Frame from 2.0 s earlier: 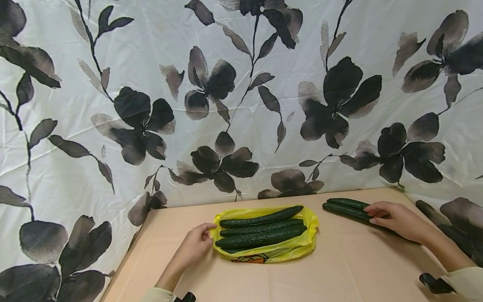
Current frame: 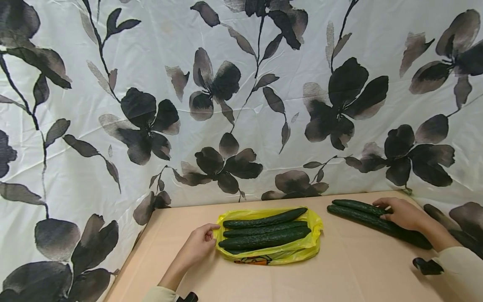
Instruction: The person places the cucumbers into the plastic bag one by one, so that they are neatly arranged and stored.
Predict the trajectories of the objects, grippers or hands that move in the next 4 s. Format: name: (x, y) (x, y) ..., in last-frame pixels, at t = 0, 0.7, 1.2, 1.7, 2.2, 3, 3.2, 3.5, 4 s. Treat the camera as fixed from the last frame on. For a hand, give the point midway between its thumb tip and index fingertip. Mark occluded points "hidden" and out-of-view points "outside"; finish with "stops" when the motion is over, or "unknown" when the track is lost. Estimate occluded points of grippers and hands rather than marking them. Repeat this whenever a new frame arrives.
dark green cucumber: (385, 213) (381, 209) (376, 205) (364, 198) (348, 198) (313, 205) (304, 207) (293, 209) (275, 215)
right hand: (378, 212) (377, 210) (372, 206) (361, 200) (346, 199) (315, 208) (305, 211) (293, 212) (277, 216)

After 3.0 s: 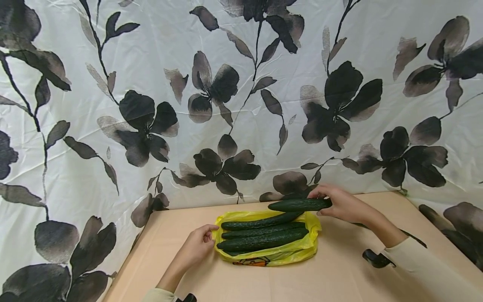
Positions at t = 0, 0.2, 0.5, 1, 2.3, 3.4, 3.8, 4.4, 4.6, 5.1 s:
dark green cucumber: (311, 205) (302, 207) (291, 209) (272, 215) (258, 226) (258, 230) stops
right hand: (312, 207) (303, 210) (292, 212) (276, 216) (253, 228) (257, 231) (258, 231) (269, 220) (278, 214) (306, 210)

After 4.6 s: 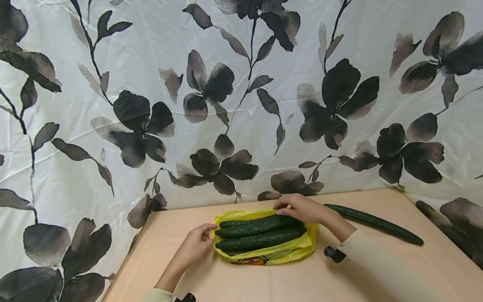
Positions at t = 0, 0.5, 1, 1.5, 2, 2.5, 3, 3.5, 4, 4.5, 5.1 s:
dark green cucumber: (374, 221) (374, 221) (374, 221) (374, 221) (374, 221) (374, 221) (372, 230) (373, 231) (373, 233) stops
right hand: (275, 213) (303, 208) (333, 215) (353, 219) (363, 221) (366, 219) (366, 220) (365, 223) (366, 225) stops

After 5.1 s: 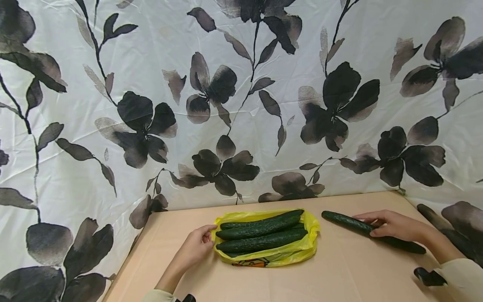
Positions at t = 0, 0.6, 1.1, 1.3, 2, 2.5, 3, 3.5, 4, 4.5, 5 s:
dark green cucumber: (374, 231) (369, 228) (351, 218) (340, 214) (308, 208) (293, 209) (275, 212) (263, 216) (259, 218) stops
right hand: (363, 226) (358, 224) (343, 215) (334, 212) (306, 208) (291, 210) (272, 212) (259, 216) (251, 219) (252, 219) (258, 219)

